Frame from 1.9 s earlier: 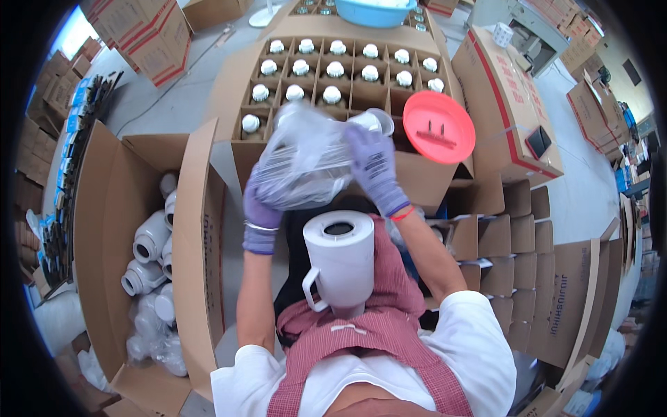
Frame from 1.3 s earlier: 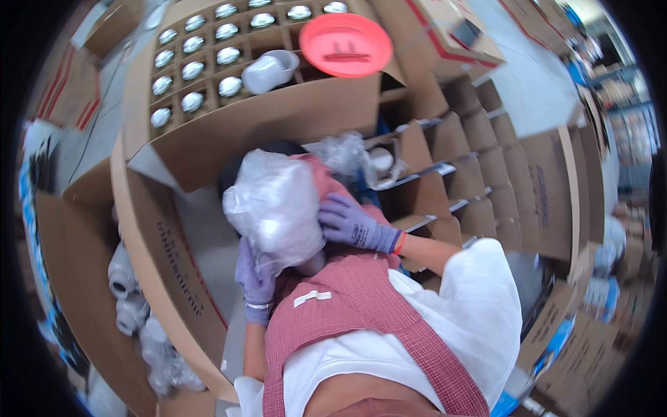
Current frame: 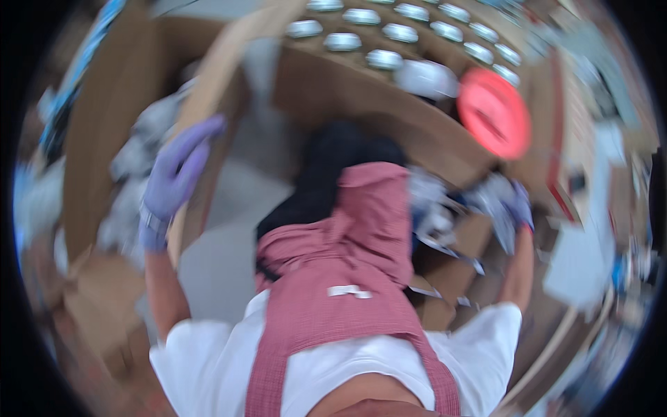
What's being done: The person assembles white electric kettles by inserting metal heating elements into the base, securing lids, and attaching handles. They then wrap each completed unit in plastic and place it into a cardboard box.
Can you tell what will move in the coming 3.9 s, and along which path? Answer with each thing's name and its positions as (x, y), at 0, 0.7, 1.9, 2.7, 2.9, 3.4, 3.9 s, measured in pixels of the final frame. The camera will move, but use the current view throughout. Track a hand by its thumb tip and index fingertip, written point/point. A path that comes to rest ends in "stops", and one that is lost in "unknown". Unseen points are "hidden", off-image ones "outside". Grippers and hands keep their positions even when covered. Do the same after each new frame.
white thermos jug with handle: (147, 147) (151, 143) (352, 204) (352, 204) (352, 204) (343, 185) (351, 186)
round white base cap with black centre: hidden hidden (368, 181) (370, 135) (339, 90) (350, 25) (350, 25)
silver glass liner with white stopper: (384, 62) (384, 62) (384, 62) (384, 62) (384, 62) (379, 61) (368, 50)
left hand: (202, 148)/(216, 127) (147, 140)/(125, 144) (276, 139)/(304, 144) (357, 155)/(366, 122) (332, 110)/(338, 88) (348, 138)/(356, 115) (331, 46)/(372, 51)
right hand: (501, 198)/(510, 178) (514, 166)/(517, 148) (428, 189)/(434, 179) (382, 141)/(404, 106) (348, 110)/(355, 74) (375, 57)/(380, 46) (377, 66)/(384, 33)

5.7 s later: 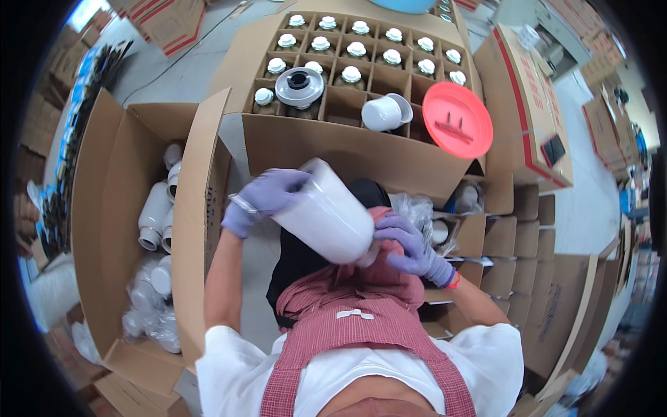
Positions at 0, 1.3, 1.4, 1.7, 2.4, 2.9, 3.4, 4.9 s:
white thermos jug with handle: (325, 215) (349, 268) (349, 269) (347, 274) (370, 284) (380, 243) (355, 245) (286, 236)
round white base cap with black centre: (299, 85) (344, 230) (345, 233) (347, 247) (409, 272) (415, 239) (393, 224) (308, 220)
left hand: (308, 193)/(314, 191) (334, 252)/(350, 223) (334, 256)/(351, 225) (343, 272)/(358, 240) (342, 256)/(347, 256) (339, 236)/(351, 217) (305, 219)/(316, 209) (241, 215)/(252, 216)
right hand: (386, 253)/(380, 224) (355, 206)/(346, 195) (354, 214)/(345, 200) (350, 234)/(342, 221) (406, 273)/(404, 246) (402, 219)/(396, 199) (398, 209)/(390, 184) (451, 117)/(449, 112)

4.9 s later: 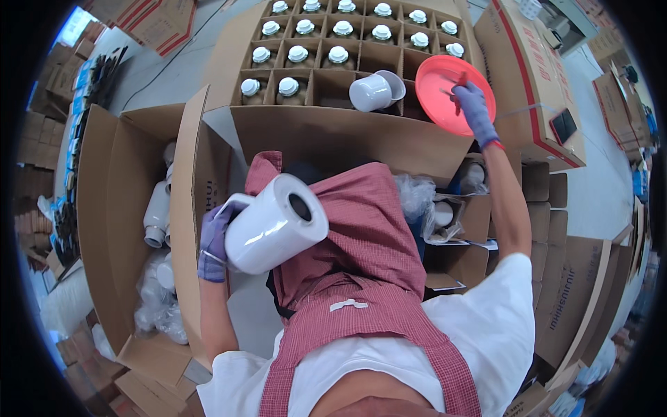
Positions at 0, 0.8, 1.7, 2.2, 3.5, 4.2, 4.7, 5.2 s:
white thermos jug with handle: (273, 226) (225, 203) (302, 252) (323, 270) (276, 156) (290, 132) (351, 225) (344, 234)
round white base cap with black centre: (300, 207) (215, 165) (318, 244) (349, 266) hidden (234, 127) (347, 209) (340, 206)
red two-pronged wrench: (455, 96) (318, 283) (370, 226) (379, 276) (449, 101) stops
white plastic cup lid: (369, 93) (369, 93) (369, 93) (369, 93) (344, 131) hidden hidden hidden
white plastic cup lid: (391, 88) (391, 88) (391, 88) (391, 88) (380, 97) (381, 88) stops
clear plastic bag: hidden hidden hidden hidden hidden hidden (147, 301) (156, 289)
left hand: (233, 207)/(244, 207) (187, 221)/(195, 205) (258, 227)/(272, 225) (304, 249)/(315, 242) (245, 181)/(248, 195) (256, 183)/(281, 189) (305, 220)/(321, 215) (164, 298)/(141, 290)
right hand: (451, 92)/(449, 87) (321, 279)/(317, 271) (366, 232)/(357, 225) (380, 275)/(370, 271) (352, 156)/(366, 90) (369, 176)/(373, 143) (401, 160)/(386, 155) (339, 182)/(328, 175)

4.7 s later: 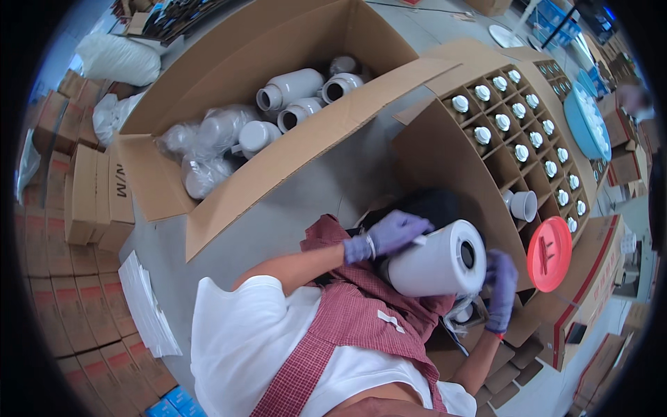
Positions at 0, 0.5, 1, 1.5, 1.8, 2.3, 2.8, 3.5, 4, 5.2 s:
white thermos jug with handle: (436, 263) (425, 263) (426, 262) (426, 262) (426, 262) (430, 254) (446, 368) (444, 354) (433, 338) (433, 338)
white plastic cup lid: hidden hidden hidden hidden hidden (399, 291) (456, 404) (443, 363) (434, 338) (434, 338)
clear plastic bag: (221, 130) (218, 128) (422, 115) (525, 191) (474, 213) (452, 246) (447, 361) (443, 353) (429, 348) (429, 348)
white plastic cup lid: (256, 137) (256, 137) (256, 137) (256, 137) (256, 137) (256, 137) (256, 137) (256, 137) (256, 137) (555, 255)
left hand: (427, 230)/(431, 237) (218, 143)/(206, 113) (440, 39)/(467, 60) (478, 172)/(484, 156) (445, 190)/(448, 189) (423, 236)/(436, 216) (408, 400)/(420, 404) (420, 382)/(418, 376) (289, 110)/(289, 79) (253, 113)/(262, 81)
right hand: (505, 259)/(499, 247) (469, 233)/(465, 221) (450, 130)/(439, 123) (538, 172)/(532, 157) (495, 244)/(505, 235) (402, 315)/(433, 303) (462, 400)/(472, 396) (458, 367)/(480, 366) (455, 336)/(469, 329) (546, 249)/(552, 250)

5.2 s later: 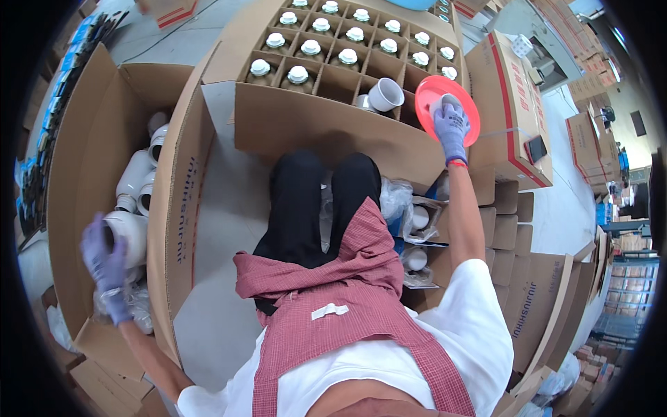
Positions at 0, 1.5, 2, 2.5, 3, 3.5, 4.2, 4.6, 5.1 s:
white thermos jug with handle: (125, 238) (333, 221) (333, 221) (333, 221) (333, 221) (296, 251) (294, 199) (321, 218) (326, 220)
round white base cap with black centre: hidden (321, 125) (302, 99) (285, 76) (284, 70) (284, 70) (284, 70) (284, 70) (307, 66)
silver glass liner with white stopper: (347, 58) (347, 58) (347, 58) (346, 64) (333, 87) (249, 218) (321, 182) (328, 198) (329, 207)
left hand: (115, 243)/(98, 216) (294, 132)/(315, 129) (299, 130)/(294, 110) (267, 87)/(279, 85) (282, 85)/(311, 83) (254, 227)/(246, 212) (276, 219)/(276, 191) (325, 202)/(327, 189) (303, 68)/(305, 62)
right hand: (436, 109)/(442, 105) (335, 171)/(346, 122) (309, 110)/(315, 86) (340, 67)/(343, 55) (364, 102)/(370, 67) (352, 282)/(346, 251) (317, 205)/(338, 136) (377, 224)/(375, 209) (337, 129)/(353, 96)

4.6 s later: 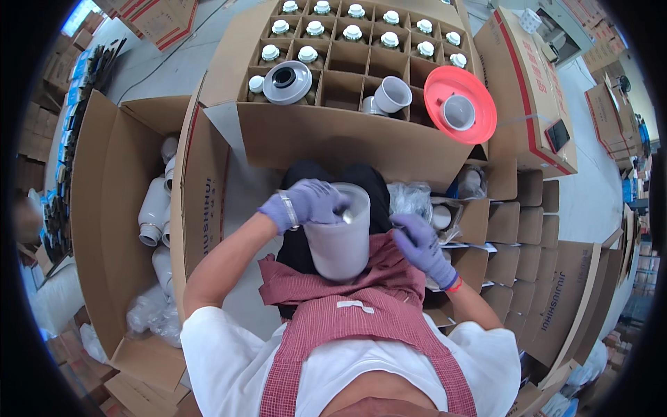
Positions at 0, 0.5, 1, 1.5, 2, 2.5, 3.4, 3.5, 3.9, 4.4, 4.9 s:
white thermos jug with handle: (339, 232) (343, 235) (343, 235) (346, 244) (350, 251) (363, 276) (378, 215) (381, 217) (378, 196) (379, 107) (371, 109)
white plastic cup lid: (457, 113) (457, 113) (457, 113) (457, 113) (457, 113) (457, 113) (457, 113) (457, 113) (457, 113) (455, 114) (421, 149)
round white base cap with black centre: (287, 81) (310, 75) (360, 146) (344, 207) (351, 225) (412, 280) (430, 205) (435, 212) (428, 191) hidden hidden
left hand: (341, 217)/(343, 201) (307, 78)/(308, 70) (344, 169)/(358, 144) (324, 230)/(339, 201) (334, 237)/(334, 202) (353, 247)/(360, 240) (348, 202)/(362, 187) (345, 200)/(356, 185) (331, 183)/(352, 164) (381, 155)/(366, 125) (360, 136)/(376, 126)
right hand: (396, 235)/(394, 220) (345, 143)/(358, 107) (370, 156)/(367, 147) (355, 199)/(347, 183) (353, 219)/(339, 198) (404, 263)/(395, 230) (435, 190)/(419, 165) (432, 201)/(420, 162) (421, 180)/(410, 149) (466, 112)/(475, 108) (415, 190)/(420, 171)

